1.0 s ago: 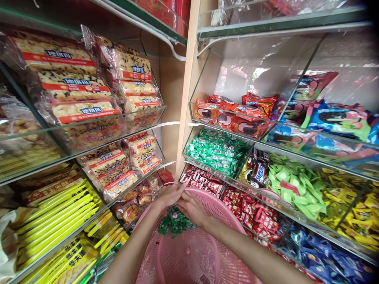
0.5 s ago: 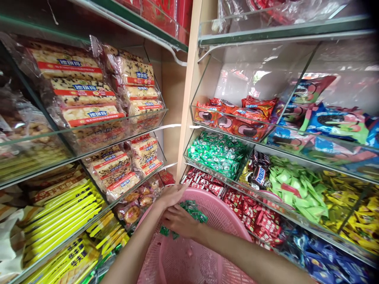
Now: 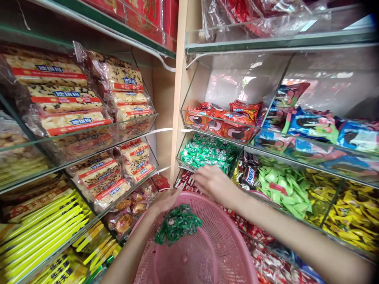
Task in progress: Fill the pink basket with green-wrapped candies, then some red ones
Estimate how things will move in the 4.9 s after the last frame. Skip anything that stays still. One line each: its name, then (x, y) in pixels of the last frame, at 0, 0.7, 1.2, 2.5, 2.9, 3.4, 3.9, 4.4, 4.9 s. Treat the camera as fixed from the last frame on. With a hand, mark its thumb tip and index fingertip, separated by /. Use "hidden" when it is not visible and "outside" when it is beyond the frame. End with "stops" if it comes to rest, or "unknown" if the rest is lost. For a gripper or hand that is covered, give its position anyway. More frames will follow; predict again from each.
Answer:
right hand: (190, 193)/(188, 191) (217, 163)/(215, 167) (218, 169)/(213, 167) (220, 176)/(213, 168) (219, 178)/(211, 168) (217, 170)/(210, 165) (208, 164)/(202, 151) (206, 167)/(201, 155) (207, 166)/(201, 154)

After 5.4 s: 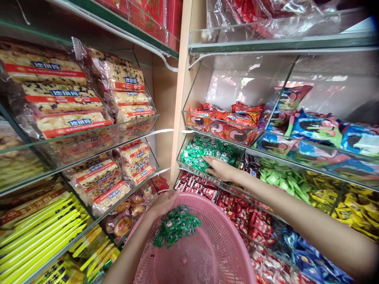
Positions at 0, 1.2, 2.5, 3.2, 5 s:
pink plastic basket: (192, 248) (193, 250) hidden (190, 260) hidden
bunch of green-wrapped candies: (176, 226) (176, 226) (168, 232) hidden (167, 231)
right hand: (206, 170)/(200, 157) (201, 165)/(201, 163) (172, 229)/(171, 229) unknown

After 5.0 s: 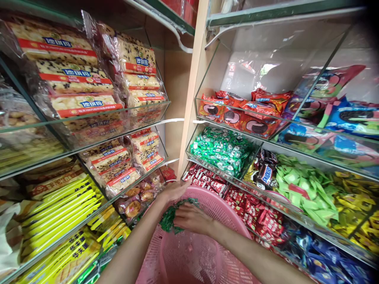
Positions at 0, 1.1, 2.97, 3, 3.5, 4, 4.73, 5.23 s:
pink plastic basket: hidden (195, 247) (199, 240) (199, 240) (197, 236) (196, 235) stops
bunch of green-wrapped candies: (173, 217) (186, 214) (184, 217) (184, 217) (182, 216) stops
right hand: (176, 225)/(179, 225) (166, 237)/(165, 224) (192, 183)/(187, 181) (198, 173)/(193, 171) (215, 150)/(210, 150) (209, 156)/(207, 153) (211, 150)/(208, 145) (204, 155)/(201, 150)

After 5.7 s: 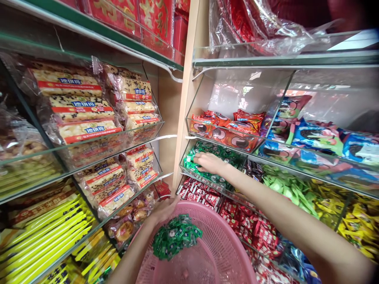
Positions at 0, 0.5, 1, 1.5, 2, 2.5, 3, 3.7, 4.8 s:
right hand: (199, 169)/(196, 165) (199, 161)/(203, 161) (197, 166)/(200, 161) (197, 165)/(200, 162) (191, 162)/(197, 160) (194, 161)/(197, 152) (195, 157)/(194, 155) (196, 155)/(191, 150) (199, 153)/(197, 147)

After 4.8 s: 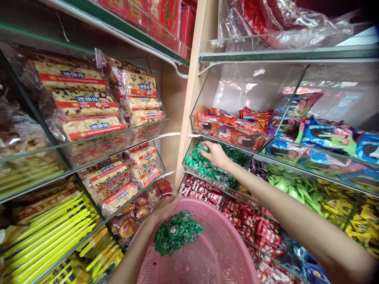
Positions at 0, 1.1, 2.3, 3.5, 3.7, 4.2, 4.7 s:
pink plastic basket: (194, 252) (196, 253) hidden (195, 265) stops
right hand: (202, 151)/(200, 145) (208, 168)/(202, 158) (211, 166)/(211, 163) (175, 218)/(173, 217) (177, 217)/(172, 216) (181, 221)/(179, 218) (180, 217)/(182, 220)

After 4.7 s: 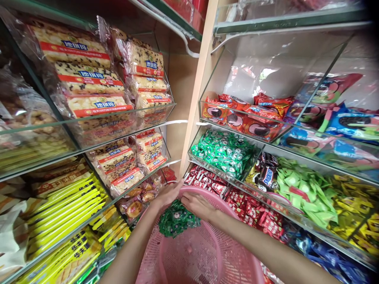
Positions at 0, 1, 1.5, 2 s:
right hand: (183, 203)/(185, 205) (184, 217)/(186, 211) (186, 203)/(186, 203) (186, 199)/(186, 200)

